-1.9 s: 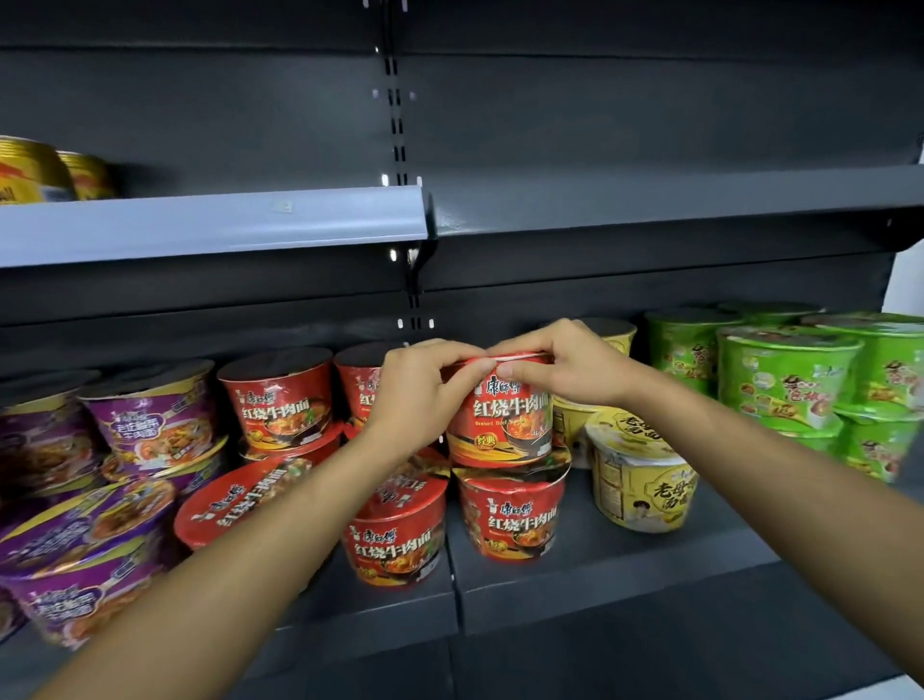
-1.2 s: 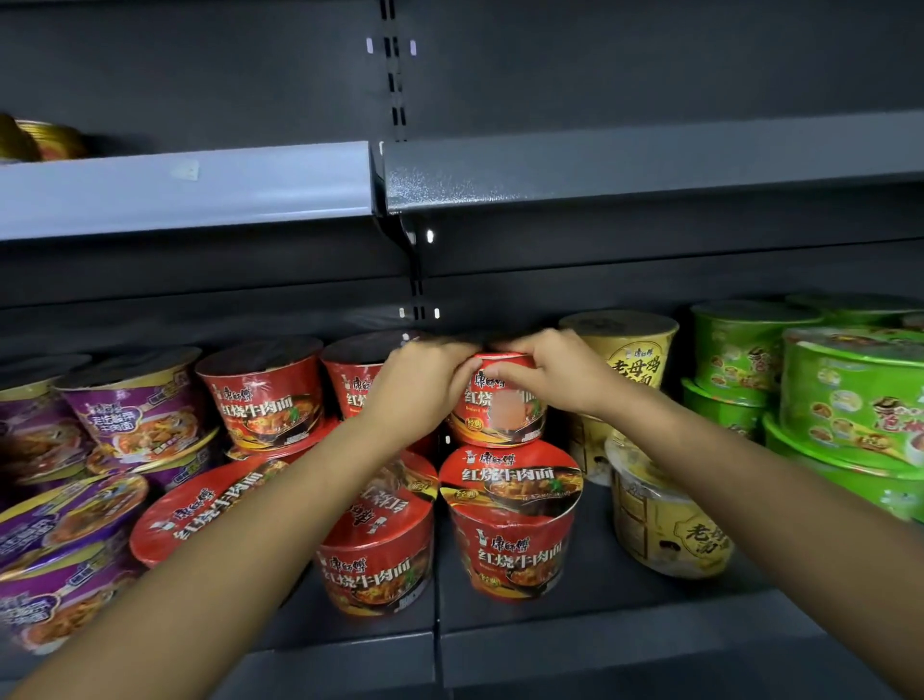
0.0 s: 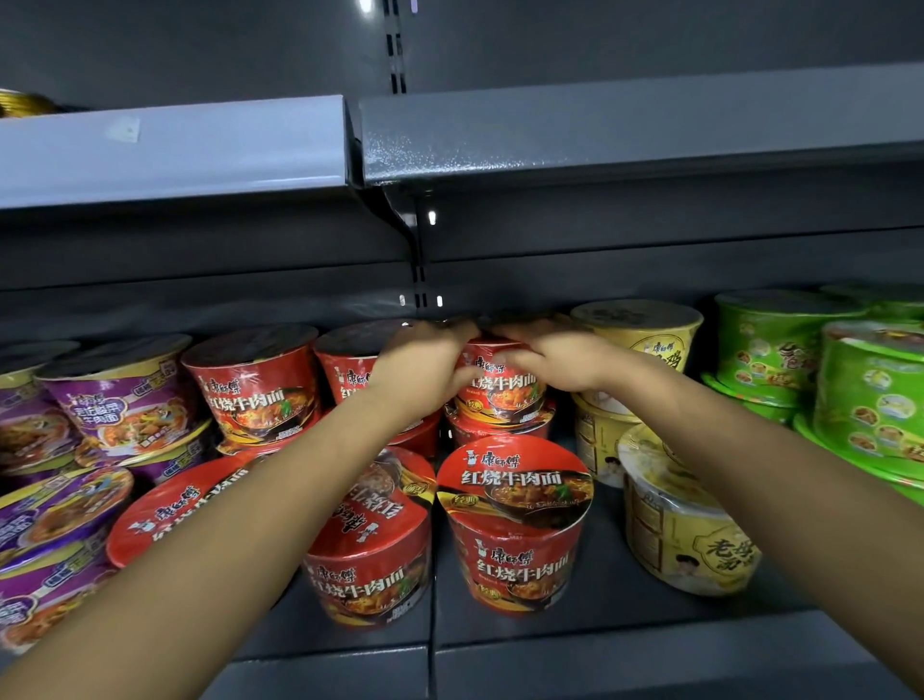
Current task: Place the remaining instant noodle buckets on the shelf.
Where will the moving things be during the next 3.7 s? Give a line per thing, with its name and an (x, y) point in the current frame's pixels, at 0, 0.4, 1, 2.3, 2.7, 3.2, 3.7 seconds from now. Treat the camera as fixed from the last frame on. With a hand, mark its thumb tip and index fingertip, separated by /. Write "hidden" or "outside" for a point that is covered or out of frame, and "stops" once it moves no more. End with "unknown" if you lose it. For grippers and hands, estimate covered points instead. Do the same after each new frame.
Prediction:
left hand: (485, 362)/(477, 321) (472, 344)/(481, 327) (472, 345)/(482, 326) (395, 393)/(404, 355) (183, 497)/(209, 433) outside outside
right hand: (495, 349)/(486, 323) (493, 353)/(482, 329) (495, 356)/(480, 333) (427, 354)/(415, 322) (207, 480)/(187, 426) outside outside

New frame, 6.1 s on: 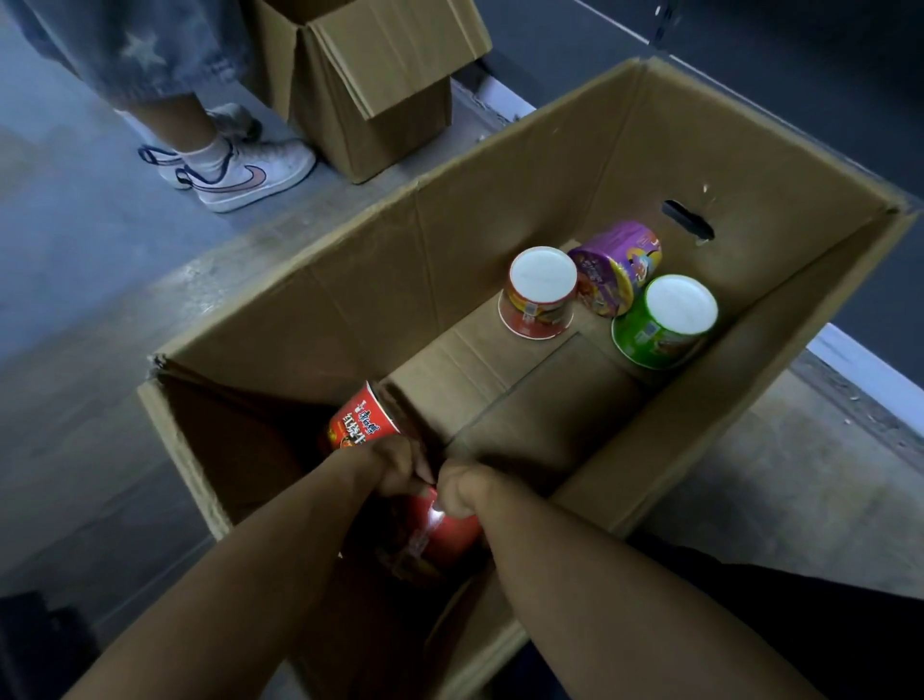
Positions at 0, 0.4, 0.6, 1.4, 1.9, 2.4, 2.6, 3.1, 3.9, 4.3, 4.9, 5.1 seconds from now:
red instant noodle bucket: (430, 531) (462, 473) (489, 436) hidden hidden hidden hidden hidden hidden hidden hidden hidden
left hand: (429, 494)/(429, 492) (443, 418)/(448, 422) (474, 367)/(478, 376) unknown
right hand: (449, 489)/(452, 478) (463, 418)/(465, 420) (495, 369)/(493, 374) unknown

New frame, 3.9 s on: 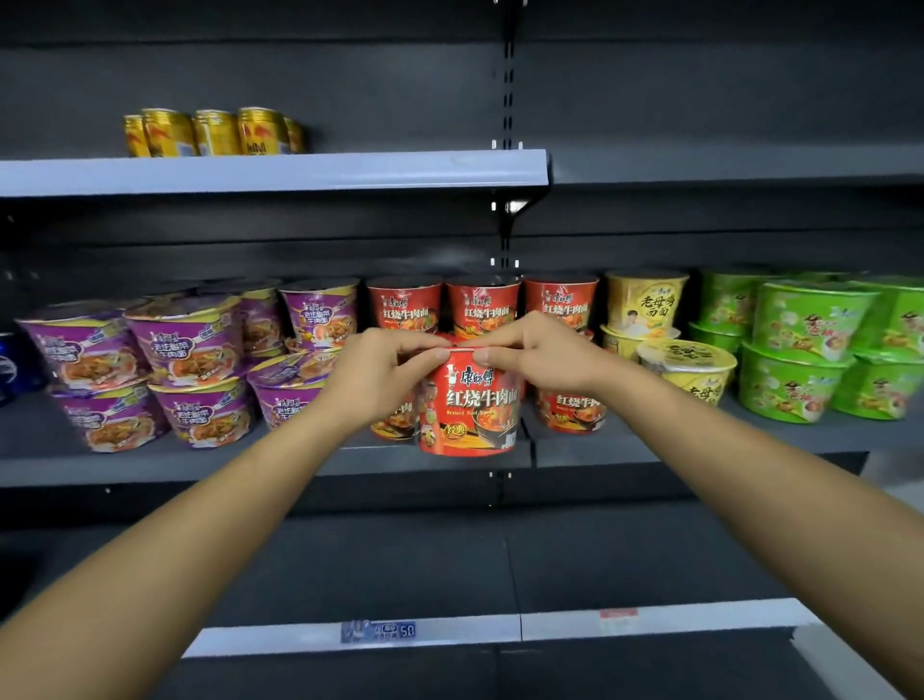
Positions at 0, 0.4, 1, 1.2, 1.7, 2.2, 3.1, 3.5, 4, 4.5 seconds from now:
red instant noodle bucket: (469, 401) (405, 348) (393, 340) stops
left hand: (443, 349)/(449, 340) (383, 305)/(389, 294) (368, 309)/(374, 297) (365, 309)/(371, 296) (366, 320)/(373, 301) (364, 314)/(370, 300) (366, 317)/(371, 301) (368, 320)/(354, 278) (355, 410)/(330, 361) (223, 602)/(216, 555)
right hand: (472, 352)/(453, 346) (409, 308)/(398, 297) (389, 312)/(389, 298) (387, 313)/(390, 297) (392, 322)/(393, 297) (387, 321)/(392, 296) (386, 323)/(392, 298) (386, 322)/(391, 288) (370, 383)/(363, 355) (249, 590)/(247, 557)

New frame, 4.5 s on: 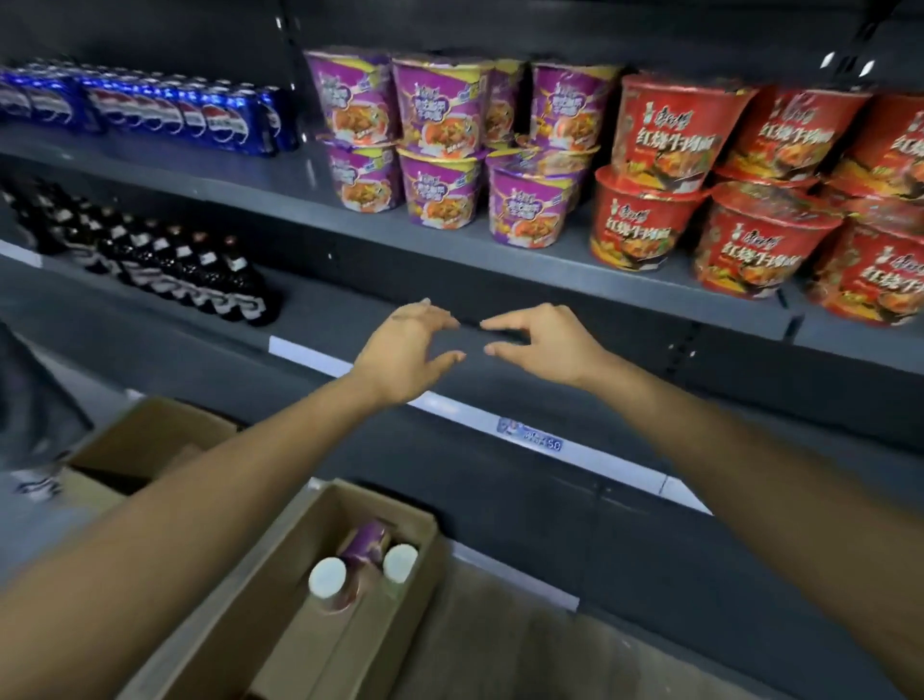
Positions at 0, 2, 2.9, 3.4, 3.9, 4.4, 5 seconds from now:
red instant noodle bucket: hidden outside (303, 633) (306, 559) (392, 489) (565, 405) (714, 252)
left hand: (461, 351)/(455, 313) outside (294, 608)/(296, 606) (299, 519)/(303, 521) (389, 441)/(394, 445) (560, 353)/(564, 362) (727, 185)/(724, 185)
right hand: (486, 348)/(481, 323) outside (307, 601)/(303, 601) (310, 518)/(308, 517) (405, 443)/(399, 439) (581, 357)/(571, 352) (760, 193)/(755, 183)

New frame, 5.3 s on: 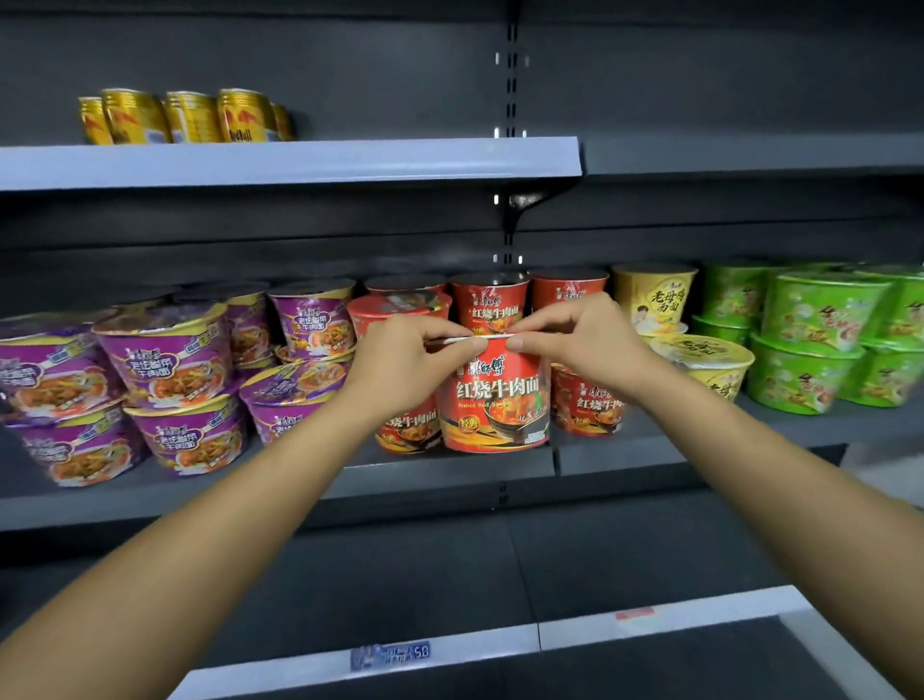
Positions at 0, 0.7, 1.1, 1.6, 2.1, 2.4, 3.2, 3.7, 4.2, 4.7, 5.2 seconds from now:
red instant noodle bucket: (495, 394) (504, 355) (492, 352) (489, 352) (487, 351) (487, 351) (488, 350) (489, 345) (502, 333) stops
left hand: (482, 337)/(477, 331) (513, 312)/(506, 299) (498, 310)/(496, 295) (497, 310)/(493, 296) (498, 310)/(494, 297) (503, 310)/(496, 298) (504, 311)/(496, 298) (502, 308)/(489, 287) (445, 337)/(427, 311) (267, 532)/(271, 481) outside
right hand: (507, 340)/(505, 330) (535, 312)/(534, 298) (522, 312)/(521, 299) (521, 311)/(520, 298) (522, 313)/(520, 300) (526, 312)/(522, 300) (525, 312)/(520, 300) (528, 295)/(515, 286) (461, 323)/(447, 305) (290, 526)/(283, 496) outside

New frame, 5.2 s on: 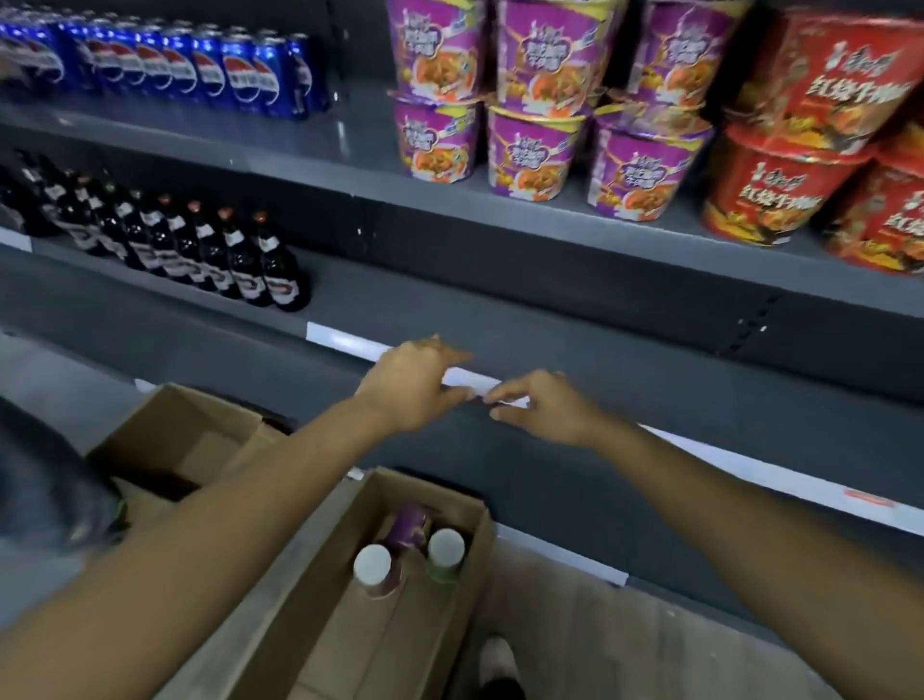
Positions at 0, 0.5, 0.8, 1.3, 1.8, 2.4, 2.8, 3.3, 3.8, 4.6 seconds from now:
red instant noodle bucket: (377, 570) (377, 570) (377, 570) (382, 569) (381, 577) (389, 601) (398, 611) (399, 594) (405, 546) (737, 390)
left hand: (472, 389)/(469, 352) (399, 477)/(387, 473) (380, 526)/(365, 516) (389, 568)/(383, 532) (396, 594)/(380, 561) (382, 593)/(374, 580) (391, 591)/(389, 598) (393, 569)/(393, 575) (389, 513)/(401, 515) (675, 319)/(697, 320)
right hand: (495, 415)/(486, 404) (442, 477)/(443, 480) (405, 525)/(406, 529) (396, 558)/(395, 564) (388, 566)/(386, 546) (388, 593)/(379, 564) (387, 593)/(387, 589) (391, 572)/(388, 563) (398, 513)/(400, 513) (758, 326)/(741, 339)

